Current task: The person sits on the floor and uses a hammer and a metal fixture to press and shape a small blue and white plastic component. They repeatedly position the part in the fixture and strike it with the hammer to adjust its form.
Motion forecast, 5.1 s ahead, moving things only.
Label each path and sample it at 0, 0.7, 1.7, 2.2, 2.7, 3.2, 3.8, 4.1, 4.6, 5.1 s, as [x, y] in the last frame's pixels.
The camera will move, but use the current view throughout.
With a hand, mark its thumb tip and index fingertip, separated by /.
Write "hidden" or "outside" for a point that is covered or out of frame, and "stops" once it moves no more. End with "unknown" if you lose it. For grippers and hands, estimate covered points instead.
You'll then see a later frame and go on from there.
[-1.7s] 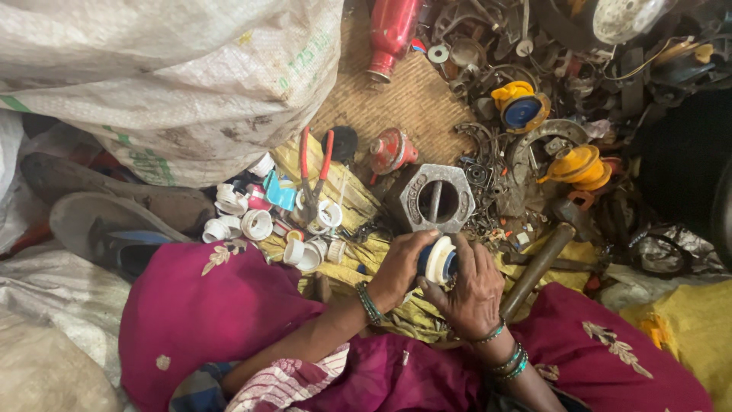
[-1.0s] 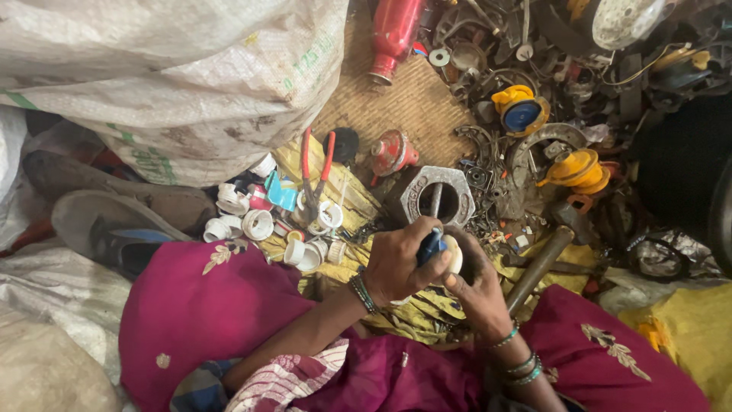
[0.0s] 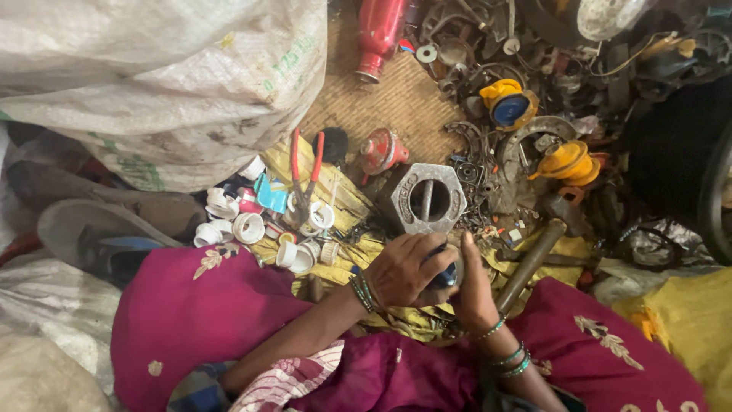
blue and white plastic cap: [443, 272] [449, 267] [453, 268] [445, 245] [465, 251] [463, 237] [461, 232] [459, 232] [453, 235] [446, 222]
left hand: [456, 293]/[454, 248] [465, 275]/[449, 248] [467, 281]/[453, 249] [461, 262]/[455, 213] [468, 284]/[467, 220] [470, 273]/[462, 243] [453, 254]/[451, 212] [452, 253]/[455, 204] [442, 252]/[448, 208] [430, 237]/[438, 212]
right hand: [474, 240]/[440, 242] [467, 256]/[453, 240] [472, 253]/[450, 246] [472, 233]/[448, 229] [496, 239]/[467, 231] [492, 239]/[464, 230] [473, 247]/[475, 217] [460, 248]/[472, 216] [454, 250]/[462, 218] [447, 234]/[451, 215]

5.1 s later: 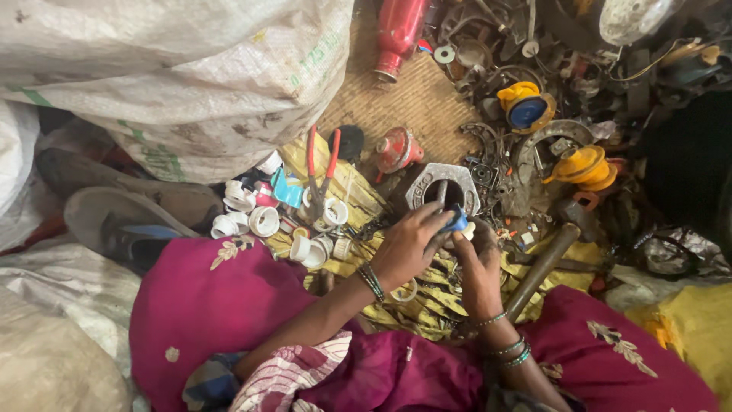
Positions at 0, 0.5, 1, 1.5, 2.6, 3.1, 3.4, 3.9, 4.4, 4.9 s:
blue and white plastic cap: [457, 223] [447, 208] stops
hammer with wooden handle: [549, 256] [549, 256] [549, 256] [541, 253] [561, 252] [587, 250] [487, 265] [475, 259] [511, 267] [636, 304]
left hand: [442, 237]/[450, 212] [434, 214]/[436, 204] [438, 223]/[435, 213] [424, 212]/[420, 205] [427, 217]/[420, 204] [421, 215]/[440, 185] [421, 211]/[441, 188] [422, 209]/[439, 186] [423, 213]/[438, 189] [425, 216]/[439, 190]
right hand: [459, 235]/[463, 216] [490, 225]/[496, 206] [551, 280]/[544, 274] [526, 268]/[521, 271] [549, 251]/[546, 253] [514, 308]/[537, 293] [464, 319]/[485, 295] [457, 316]/[478, 294] [469, 318]/[503, 302] [515, 333]/[562, 321]

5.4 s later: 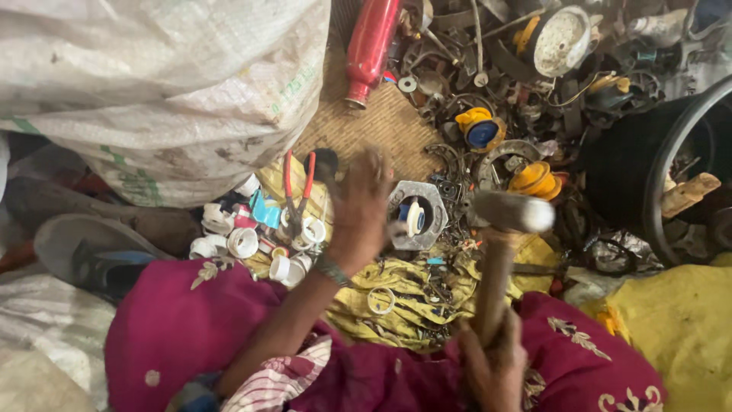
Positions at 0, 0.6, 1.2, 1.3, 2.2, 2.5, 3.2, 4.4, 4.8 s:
blue and white plastic cap: [413, 217] [413, 217] [413, 217] [413, 217] [413, 217] [413, 217] [413, 217] [409, 205] [394, 194]
hammer with wooden handle: [499, 261] [534, 266] [664, 375] [604, 291] [442, 263] [672, 380] [635, 299] [470, 266] [440, 282]
left hand: [401, 219]/[383, 154] [281, 159]/[262, 141] [235, 191]/[122, 189] [236, 195]/[126, 194] [233, 200]/[120, 191] [225, 192]/[114, 183] [227, 189]/[115, 171] [400, 223]/[410, 189] [372, 184]/[383, 171]
right hand: [465, 326]/[493, 301] [473, 327]/[503, 310] [557, 342]/[573, 338] [495, 322]/[515, 313] [433, 321]/[444, 305] [581, 331]/[612, 313] [560, 322]/[573, 309] [454, 285]/[450, 286] [456, 270]/[469, 242]

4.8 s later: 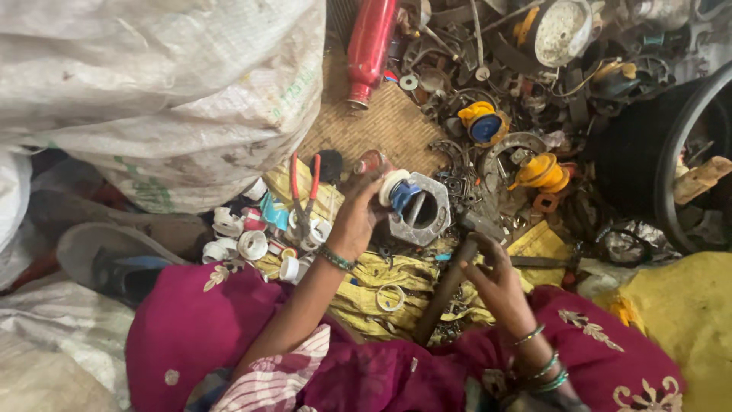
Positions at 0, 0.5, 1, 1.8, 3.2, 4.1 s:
blue and white plastic cap: [398, 191] [382, 224] [397, 274] [383, 292] stops
left hand: [376, 182]/[387, 169] [395, 224]/[383, 224] [403, 280]/[389, 267] [369, 222]/[364, 216] [367, 213]/[368, 215] [365, 212]/[366, 213]
right hand: [465, 265]/[478, 237] [431, 214]/[432, 205] [418, 219]/[424, 208] [444, 212]/[447, 205] [421, 232]/[431, 233] [416, 226]/[428, 232]

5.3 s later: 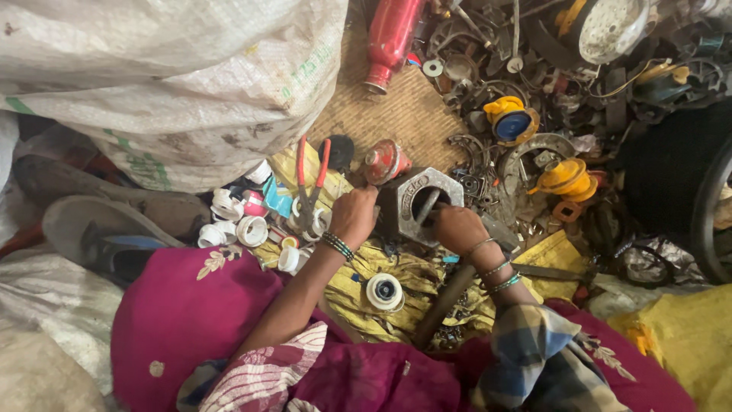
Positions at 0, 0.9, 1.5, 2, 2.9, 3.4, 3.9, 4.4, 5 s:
broken blue plastic pieces: hidden [375, 196] [404, 209] [400, 206] [415, 221] [385, 201] stops
left hand: [374, 206]/[370, 200] [385, 201]/[383, 189] [400, 193]/[416, 203] [403, 194]/[410, 193] [416, 203]/[428, 212] [385, 184]/[395, 188] [387, 187]/[396, 191] [386, 185]/[393, 184] [384, 185]/[392, 187]
right hand: [433, 226]/[435, 223] [438, 222]/[436, 222] [465, 183]/[460, 170] [457, 164]/[467, 160] [499, 207]/[494, 196] [423, 241]/[429, 223] [406, 236]/[420, 214] [412, 233]/[423, 223] [417, 226]/[420, 222]

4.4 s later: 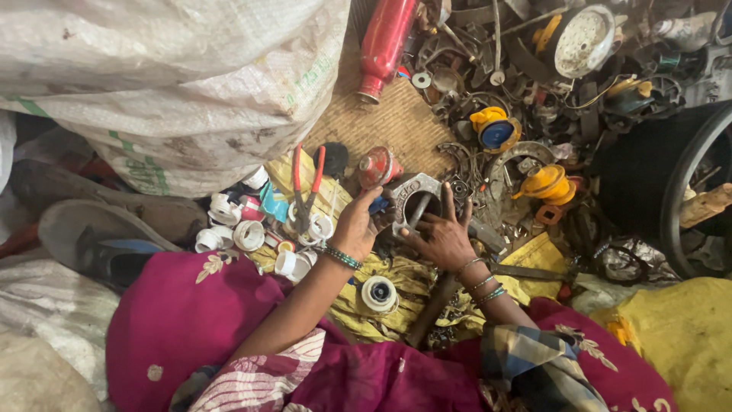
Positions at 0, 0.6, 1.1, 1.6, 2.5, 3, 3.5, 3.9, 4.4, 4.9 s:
right hand: [403, 237]/[413, 228] [408, 230]/[411, 226] [403, 234]/[412, 224] [416, 240]/[420, 217] [443, 221]/[433, 216] [407, 235]/[411, 214] [414, 236]/[417, 217] [411, 231]/[413, 215] [411, 231]/[414, 216] [413, 232]/[421, 216]

